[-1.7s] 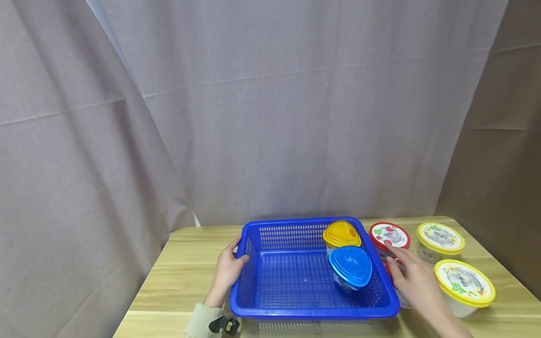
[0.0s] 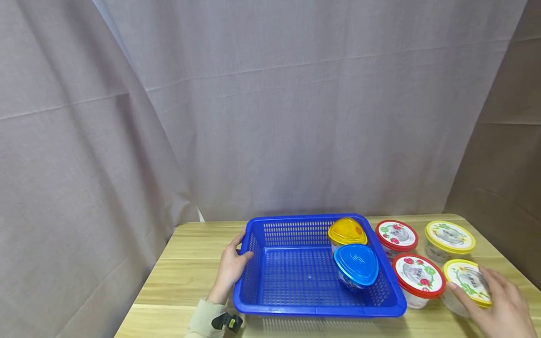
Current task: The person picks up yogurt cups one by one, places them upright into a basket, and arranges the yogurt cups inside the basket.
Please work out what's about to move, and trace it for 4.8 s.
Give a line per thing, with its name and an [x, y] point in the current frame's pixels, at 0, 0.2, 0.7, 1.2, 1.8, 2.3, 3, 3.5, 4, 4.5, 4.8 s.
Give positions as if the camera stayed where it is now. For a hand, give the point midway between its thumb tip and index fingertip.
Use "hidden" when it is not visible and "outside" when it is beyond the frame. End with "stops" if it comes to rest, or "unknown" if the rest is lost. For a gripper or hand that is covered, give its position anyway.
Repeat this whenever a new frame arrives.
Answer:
yogurt cup with yellow lid: [468, 286] [468, 286] [468, 286] [470, 286] [472, 287] [472, 287] [481, 284] [486, 267] [472, 248] [442, 224] [423, 211]
right hand: [476, 273] [478, 274] [482, 278] [486, 283] [479, 281] [486, 286] [487, 278] [501, 259] [475, 242] unknown

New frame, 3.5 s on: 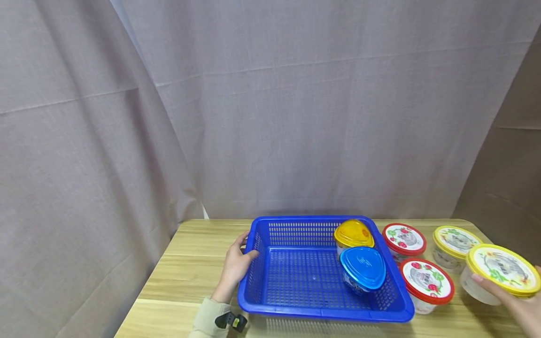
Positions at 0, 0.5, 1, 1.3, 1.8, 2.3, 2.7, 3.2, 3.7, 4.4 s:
yogurt cup with yellow lid: [498, 274] [485, 254] [453, 228] [435, 214] [392, 199] [351, 196] [325, 197] [297, 203] [284, 208] [281, 209]
right hand: [513, 266] [486, 248] unknown

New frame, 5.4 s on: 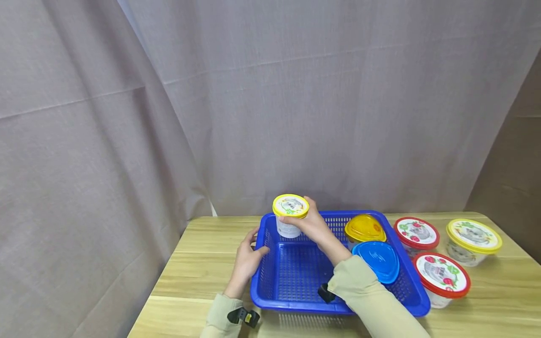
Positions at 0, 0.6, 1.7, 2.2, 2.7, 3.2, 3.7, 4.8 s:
yogurt cup with yellow lid: [290, 214] [288, 218] [287, 227] [286, 229] [285, 236] [283, 237] stops
right hand: [304, 206] [302, 211] [298, 221] [297, 224] [296, 231] [295, 233] stops

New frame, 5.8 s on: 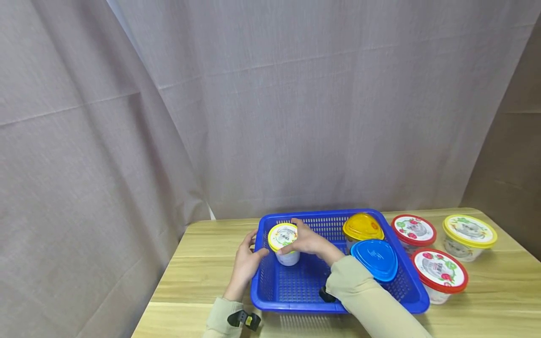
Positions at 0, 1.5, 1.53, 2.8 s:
right hand: [295, 236] [283, 215] [282, 215] [311, 213]

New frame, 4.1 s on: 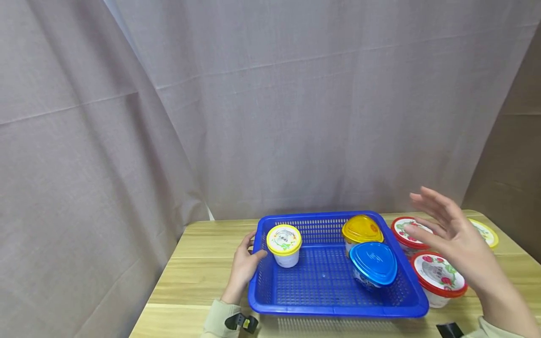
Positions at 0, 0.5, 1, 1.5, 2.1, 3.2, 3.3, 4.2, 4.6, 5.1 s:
right hand: [424, 209] [443, 212] [454, 228] [455, 240] [454, 254] [446, 260] stops

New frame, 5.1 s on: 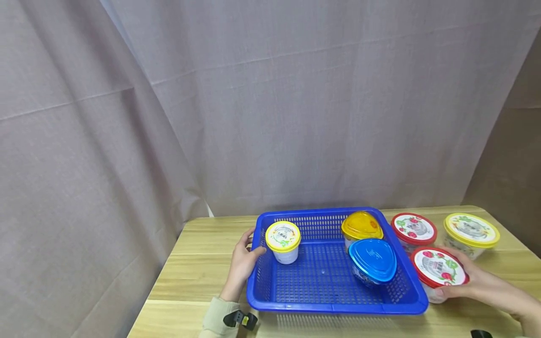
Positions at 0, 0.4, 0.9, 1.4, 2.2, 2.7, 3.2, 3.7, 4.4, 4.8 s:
yogurt cup with red lid: [438, 273] [441, 268] [445, 264] [449, 256] [451, 243] [442, 234] [423, 228] [394, 235] [364, 245] [340, 251]
right hand: [445, 261] [454, 261] [456, 254] [459, 247] [464, 236] [455, 228] [435, 223] [407, 230] [375, 242] [349, 247]

